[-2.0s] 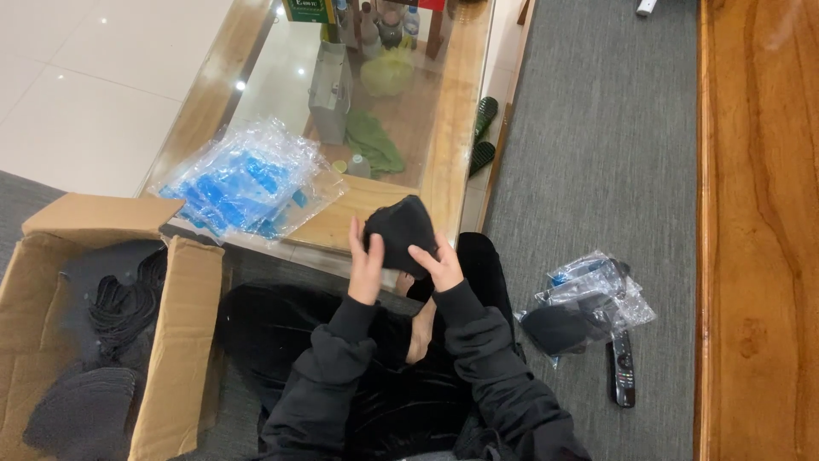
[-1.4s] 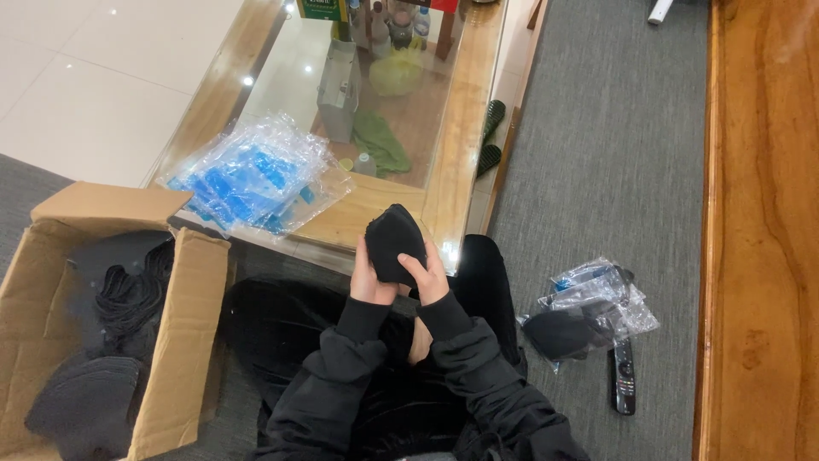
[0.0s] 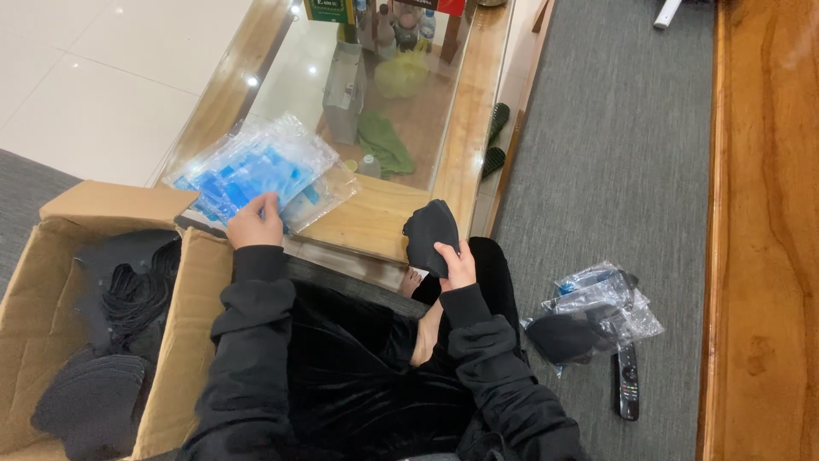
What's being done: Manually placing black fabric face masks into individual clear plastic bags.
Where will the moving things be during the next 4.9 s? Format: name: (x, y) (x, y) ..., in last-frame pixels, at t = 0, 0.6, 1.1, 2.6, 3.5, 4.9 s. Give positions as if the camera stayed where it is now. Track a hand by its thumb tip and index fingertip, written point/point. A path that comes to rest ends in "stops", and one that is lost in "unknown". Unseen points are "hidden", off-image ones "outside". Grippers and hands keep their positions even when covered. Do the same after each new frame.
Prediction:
stack of black face masks: (431, 237) (431, 237) (452, 234) (444, 253) (427, 244) (424, 237)
clear plastic bag with blue strip: (262, 173) (249, 179) (370, 215) (413, 201) (418, 237) (422, 233)
left hand: (273, 197)/(269, 198) (225, 188)/(220, 180) (371, 256)/(394, 236) (432, 250)/(438, 232) (415, 251)/(409, 237) (420, 259)/(405, 204)
right hand: (435, 240)/(447, 240) (435, 240)/(446, 237) (456, 236)/(467, 229) (443, 259)/(450, 242) (431, 244)/(437, 230) (414, 257)/(433, 225)

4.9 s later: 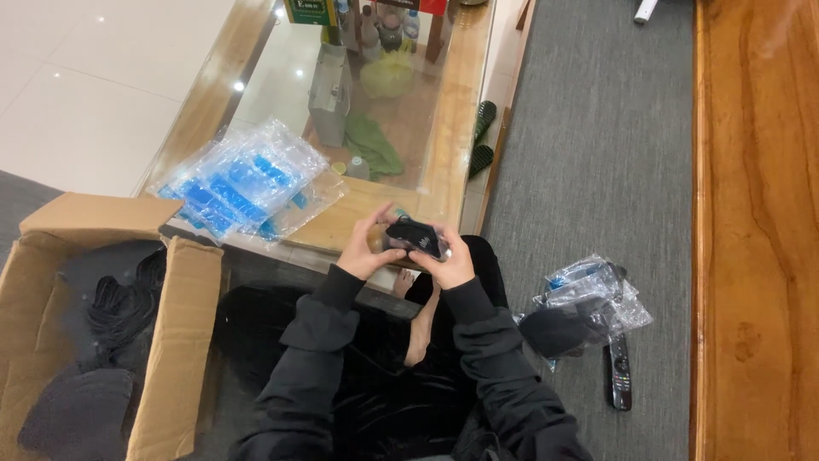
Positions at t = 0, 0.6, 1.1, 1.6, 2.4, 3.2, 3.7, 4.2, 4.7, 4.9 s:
stack of black face masks: (413, 237) (417, 240) (427, 237) (561, 285) (569, 291) stops
clear plastic bag with blue strip: (411, 233) (417, 238) (427, 234) (561, 280) (572, 288) stops
stack of black face masks: (125, 302) (125, 302) (125, 302) (125, 302) (125, 302) (115, 274) (102, 257) (338, 237) (397, 238) (396, 239)
left hand: (409, 259)/(393, 205) (413, 248)/(411, 218) (408, 239)/(407, 220) (365, 255)/(361, 235) outside (92, 256)/(37, 263) (82, 256)/(10, 263) (334, 248)/(322, 221) (406, 251)/(402, 211) (395, 249)/(400, 212)
right hand: (404, 257)/(421, 224) (412, 255)/(427, 226) (421, 247)/(437, 226) (549, 280)/(570, 295) (574, 277)/(596, 268) (469, 271)/(469, 261) (468, 271)/(466, 264) (395, 268)/(403, 222) (409, 256)/(416, 225) (410, 255)/(416, 228)

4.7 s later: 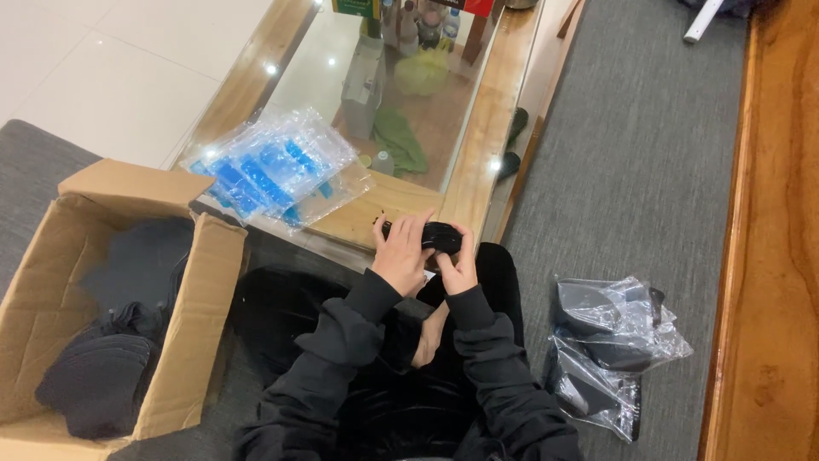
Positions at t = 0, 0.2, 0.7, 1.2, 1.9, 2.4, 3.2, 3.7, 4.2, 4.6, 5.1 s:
stack of black face masks: (424, 236) (422, 237) (419, 242) (426, 232) (398, 242) (393, 245) (365, 248) (382, 252) stops
left hand: (432, 250)/(432, 209) (421, 247)/(430, 210) (409, 253)/(423, 217) (425, 256)/(382, 219) (410, 257)/(398, 244) (406, 257)/(391, 245) (380, 258)/(361, 262) (395, 263)/(378, 262) (399, 269)/(384, 258) (404, 267)/(385, 256) (409, 263)/(379, 255)
right hand: (434, 255)/(444, 225) (435, 254)/(444, 228) (433, 254)/(440, 234) (440, 251)/(449, 238) (423, 256)/(438, 225) (414, 261)/(425, 246) (459, 243)/(466, 243) (458, 245)/(474, 229) (457, 246)/(463, 236) (448, 246)/(444, 235) (424, 259)/(431, 230)

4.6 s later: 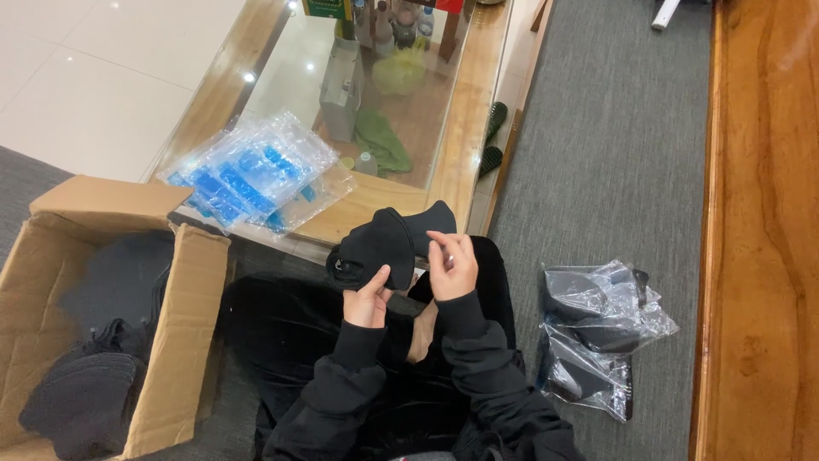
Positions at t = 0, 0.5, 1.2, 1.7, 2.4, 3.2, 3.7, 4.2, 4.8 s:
stack of black face masks: (372, 252) (372, 251) (372, 254) (351, 254) (370, 256) stops
black fabric face mask: hidden hidden (400, 243) (431, 232) (429, 232) (429, 234) (430, 227) stops
left hand: (390, 266)/(371, 257) (394, 263)/(364, 256) (394, 269)/(378, 260) (366, 266)/(349, 268) (386, 272)/(369, 266) (390, 276)/(375, 270) (395, 276)/(374, 272) (393, 273)/(366, 272) (394, 270)/(367, 268)
right hand: (432, 243)/(427, 233) (408, 257)/(413, 228) (418, 253)/(419, 247) (448, 239)/(451, 238) (445, 244)/(449, 234) (447, 245)/(446, 235) (409, 260)/(409, 239) stops

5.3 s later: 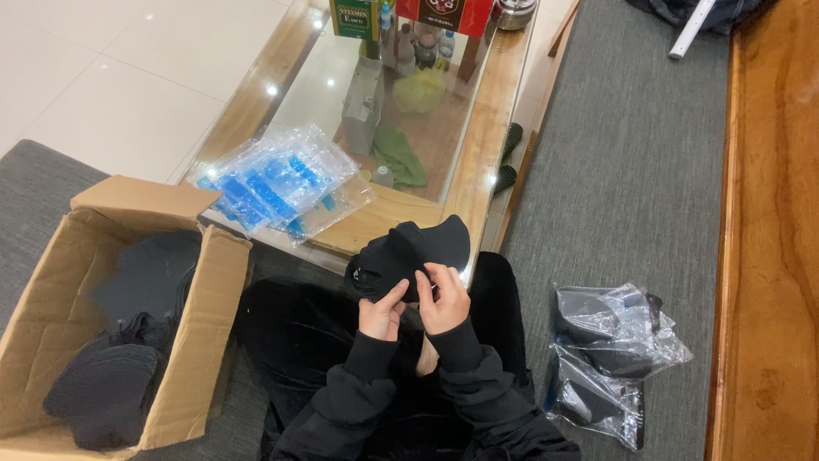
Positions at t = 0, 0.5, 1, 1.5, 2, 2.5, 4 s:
stack of black face masks: (384, 268) (357, 260) (371, 263) (378, 267) (380, 267) (384, 267) (361, 259)
black fabric face mask: (409, 252) (438, 238) (442, 243) (442, 245) (442, 245) (446, 236) hidden
left hand: (412, 280)/(392, 269) (374, 274)/(360, 268) (389, 278)/(375, 270) (393, 283)/(381, 275) (396, 285)/(382, 274) (403, 281)/(381, 270) (384, 275)/(367, 263)
right hand: (417, 273)/(422, 268) (457, 251)/(461, 251) (457, 254)/(468, 246) (448, 261)/(457, 247) (448, 261)/(457, 247) (436, 262)/(430, 248) (452, 247)/(455, 242)

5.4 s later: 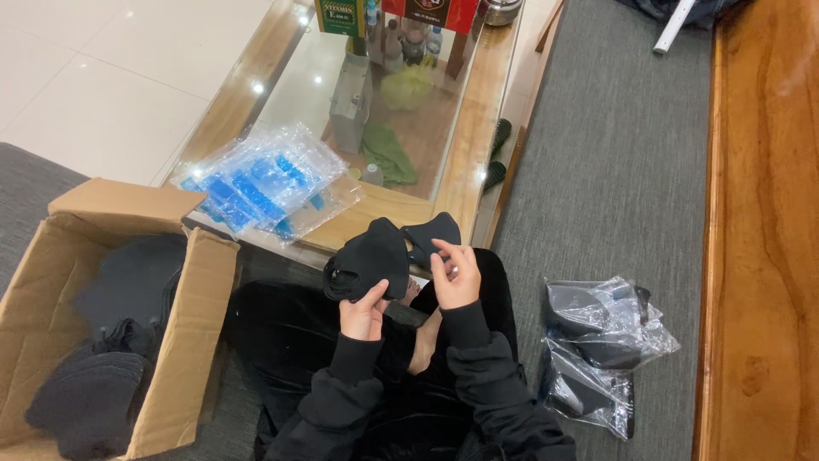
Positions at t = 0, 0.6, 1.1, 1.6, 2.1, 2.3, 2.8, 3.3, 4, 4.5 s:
stack of black face masks: (369, 262) (376, 262) (371, 265) (373, 266) (347, 262) (356, 263) (365, 263) (370, 260) (389, 266) (382, 267)
black fabric face mask: hidden hidden (395, 245) (403, 242) (433, 237) (435, 241) (436, 241) (435, 241) (445, 230) (445, 230)
left hand: (387, 283)/(372, 270) (396, 283)/(375, 268) (395, 284)/(377, 270) (397, 281)/(381, 268) (366, 276)/(353, 275) (376, 277)/(363, 277) (383, 284)/(371, 273) (385, 277)/(374, 264) (406, 290)/(386, 272) (402, 286)/(382, 270)
right hand: (435, 256)/(434, 241) (413, 264)/(413, 240) (399, 270)/(402, 255) (409, 266)/(411, 259) (452, 247)/(454, 248) (453, 251)/(459, 247) (444, 256)/(451, 244) (442, 257)/(450, 244) (418, 254)/(423, 233) (405, 267)/(414, 263)

